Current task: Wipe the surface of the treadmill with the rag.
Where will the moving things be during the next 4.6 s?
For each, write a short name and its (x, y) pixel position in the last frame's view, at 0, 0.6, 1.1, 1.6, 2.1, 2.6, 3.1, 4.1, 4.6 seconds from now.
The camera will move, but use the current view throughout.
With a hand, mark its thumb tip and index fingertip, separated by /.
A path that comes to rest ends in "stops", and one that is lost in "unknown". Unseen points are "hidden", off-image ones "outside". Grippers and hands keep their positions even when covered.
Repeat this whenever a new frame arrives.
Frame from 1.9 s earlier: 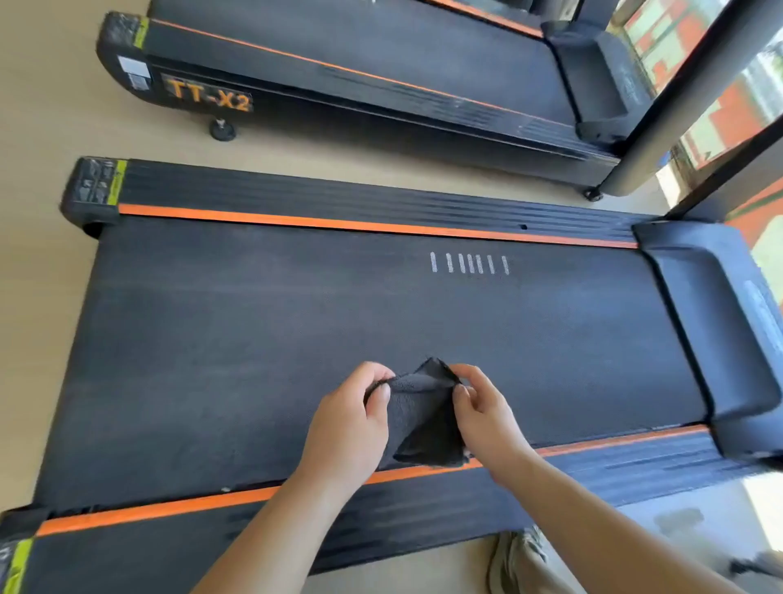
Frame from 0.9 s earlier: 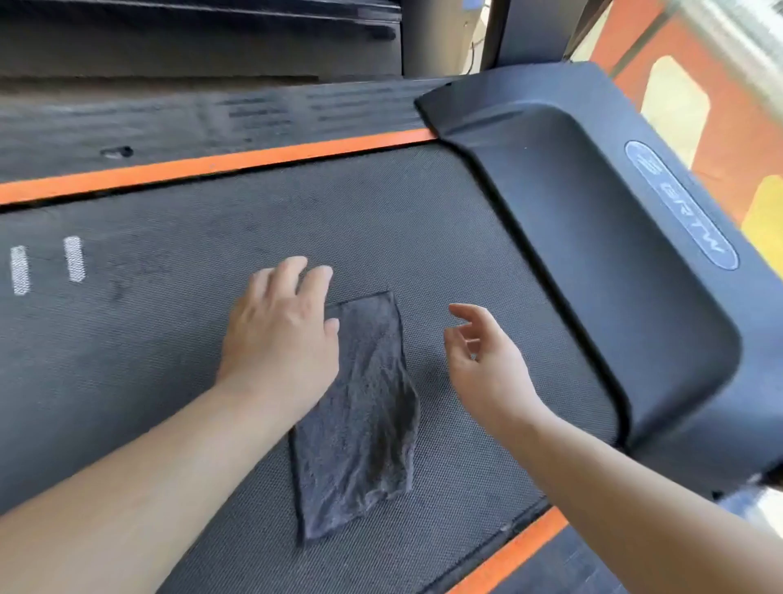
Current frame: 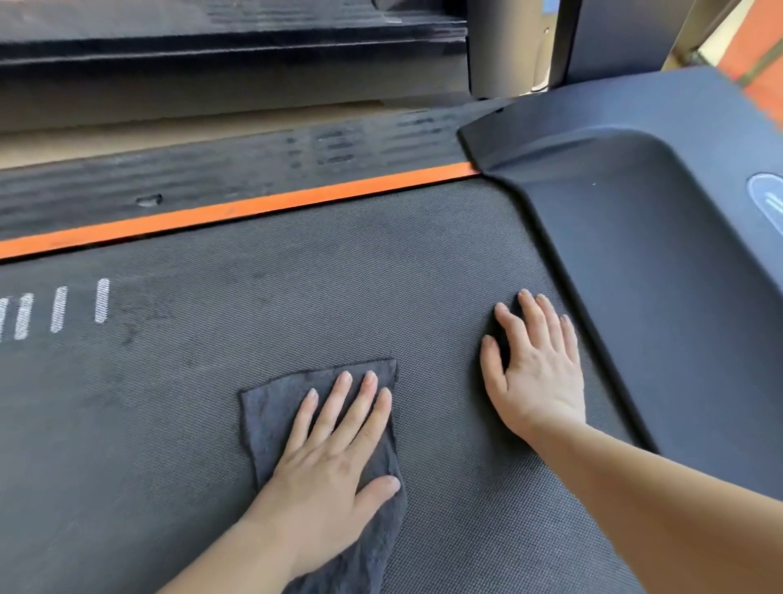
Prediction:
dark gray rag: (324, 465) (337, 476) (396, 467) (425, 397) (422, 415) (393, 347) (414, 284) (454, 298) (382, 284)
left hand: (396, 477)/(382, 395) (401, 465)/(352, 396) (437, 436)/(433, 377) (466, 378)/(461, 323) (449, 395)/(457, 342) (433, 330)/(417, 271) (439, 249)/(418, 209) (482, 277)/(490, 236) (398, 258)/(378, 216)
right hand: (490, 340)/(501, 312) (491, 349)/(499, 306) (501, 353)/(507, 304) (500, 350)/(506, 300) (503, 351)/(507, 301) (506, 349)/(507, 301) (494, 350)/(503, 306) stops

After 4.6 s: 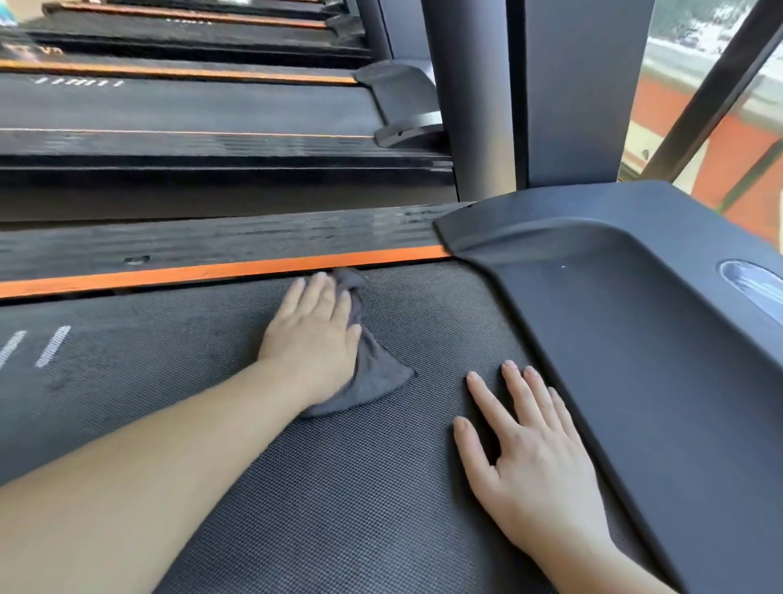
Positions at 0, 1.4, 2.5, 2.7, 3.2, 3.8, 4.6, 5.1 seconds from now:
dark gray rag: (343, 350) (413, 360) (439, 372) (432, 390) (432, 390) (432, 390) (487, 322) (493, 361)
left hand: (357, 320)/(344, 282) (423, 350)/(434, 310) (458, 373)/(457, 336) (363, 377)/(363, 330) (367, 441)/(339, 373) (368, 447)/(340, 374) (369, 446)/(339, 368) (371, 449)/(341, 378)
right hand: (461, 425)/(474, 379) (476, 427)/(490, 381) (479, 425)/(489, 380) (481, 422)/(489, 377) (455, 426)/(469, 392) (569, 431)/(607, 403) (431, 298)/(448, 267) (433, 377)/(452, 326)

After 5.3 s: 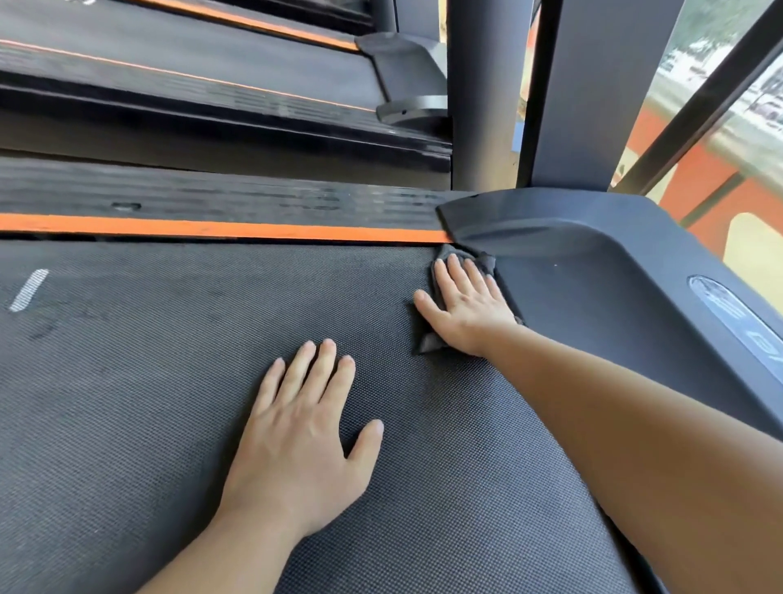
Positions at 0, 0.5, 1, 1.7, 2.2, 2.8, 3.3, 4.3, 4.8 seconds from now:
dark gray rag: (466, 300) (486, 381) (463, 383) (457, 305) (487, 443) (492, 549) (459, 577) (449, 484) (475, 543)
left hand: (379, 417)/(348, 351) (382, 417)/(350, 346) (376, 417)/(348, 346) (377, 416)/(348, 346) (349, 497)/(330, 404) outside/(243, 562) outside/(242, 557) stops
right hand: (417, 293)/(440, 261) (467, 389)/(451, 351) (423, 379)/(429, 333) (416, 301)/(429, 268) (462, 475)/(452, 422) (424, 585)/(434, 484) outside/(417, 508) (495, 520)/(492, 539) outside/(403, 527)

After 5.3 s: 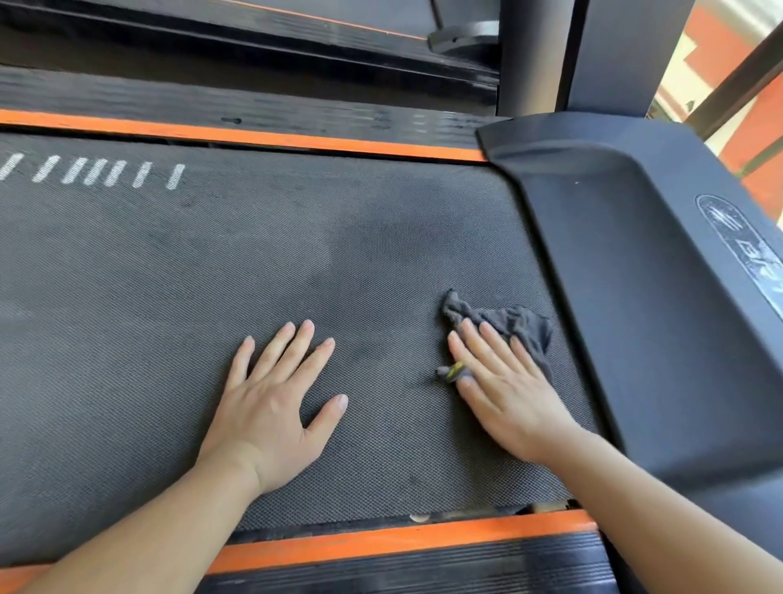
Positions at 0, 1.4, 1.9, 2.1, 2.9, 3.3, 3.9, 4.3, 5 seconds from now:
dark gray rag: (497, 343) (442, 334) (443, 304) (468, 292) (556, 377) (483, 401) (454, 324) (353, 365) (341, 381)
left hand: (340, 393)/(327, 337) (343, 392)/(329, 335) (342, 392)/(323, 331) (340, 392)/(323, 332) (342, 395)/(324, 333) (264, 414)/(249, 339) (246, 413)/(233, 348) (244, 413)/(224, 345) (242, 413)/(226, 348)
right hand: (462, 377)/(454, 331) (421, 366)/(406, 328) (433, 332)/(420, 296) (419, 319)/(418, 290) (525, 407)/(526, 366) (468, 431)/(458, 380) (418, 340)/(430, 309) (353, 391)/(349, 346) (325, 449)/(333, 406)

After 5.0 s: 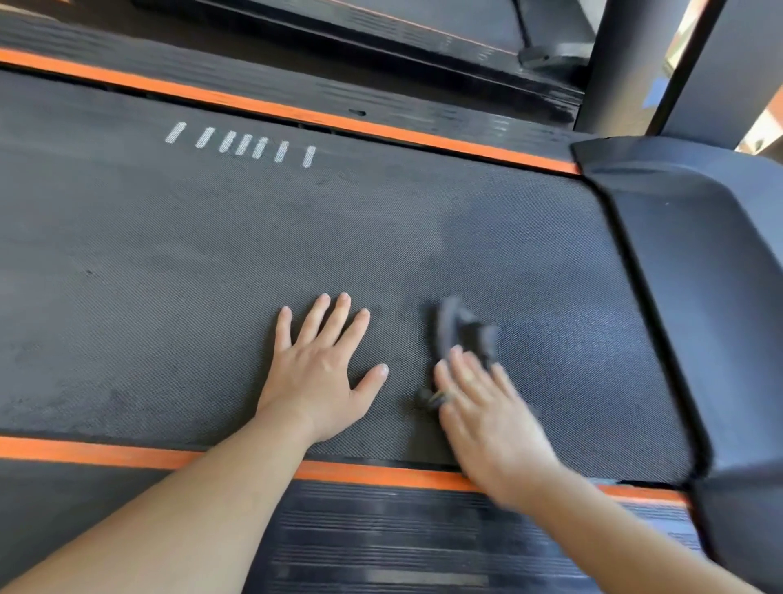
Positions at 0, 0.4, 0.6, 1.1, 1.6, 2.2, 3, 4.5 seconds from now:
dark gray rag: (462, 349) (561, 359) (459, 384) (472, 368) (474, 319) (496, 311) (363, 329) (455, 298)
left hand: (384, 362)/(364, 308) (384, 361)/(363, 307) (384, 362)/(363, 308) (386, 362)/(365, 306) (385, 364)/(365, 307) (321, 354)/(296, 296) (317, 352)/(295, 297) (315, 347)/(294, 296)
right hand: (452, 403)/(446, 372) (541, 381)/(539, 358) (453, 432)/(430, 391) (463, 408)/(455, 364) (467, 347)/(469, 318) (479, 335)/(488, 309) (356, 363)/(349, 327) (423, 313)/(426, 292)

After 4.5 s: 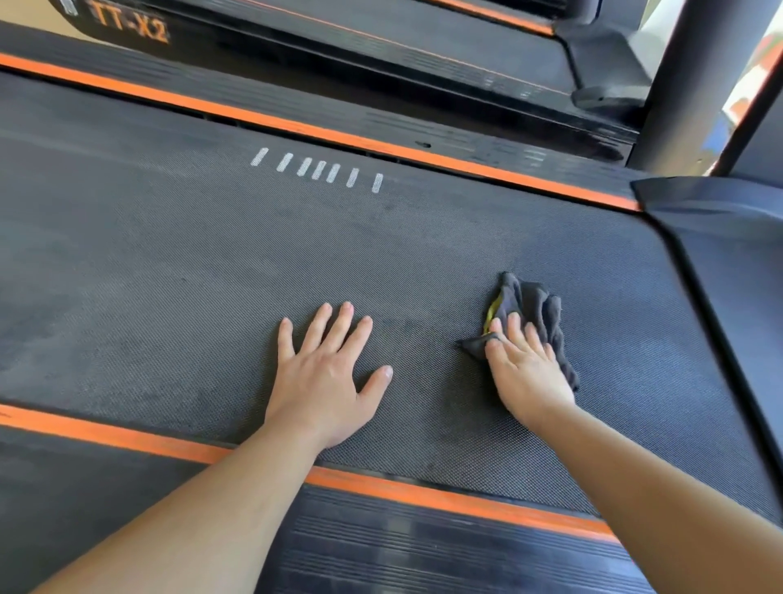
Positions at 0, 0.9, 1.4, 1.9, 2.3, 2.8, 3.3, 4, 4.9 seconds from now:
dark gray rag: (524, 327) (591, 384) (555, 387) (516, 334) (505, 295) (471, 297) (539, 299) (550, 233) (500, 210)
left hand: (389, 364)/(367, 313) (388, 367)/(366, 316) (387, 367)/(365, 318) (388, 367)/(367, 318) (388, 364)/(361, 313) (387, 364)/(361, 313) (409, 336)/(401, 302) (434, 280)/(408, 241) (435, 278)/(411, 237)
right hand: (492, 340)/(491, 319) (573, 403)/(571, 380) (512, 415)/(512, 379) (480, 328)/(492, 308) (472, 305)/(483, 283) (431, 316)/(438, 288) (500, 304)/(510, 287) (521, 226)/(531, 211) (498, 220)/(491, 201)

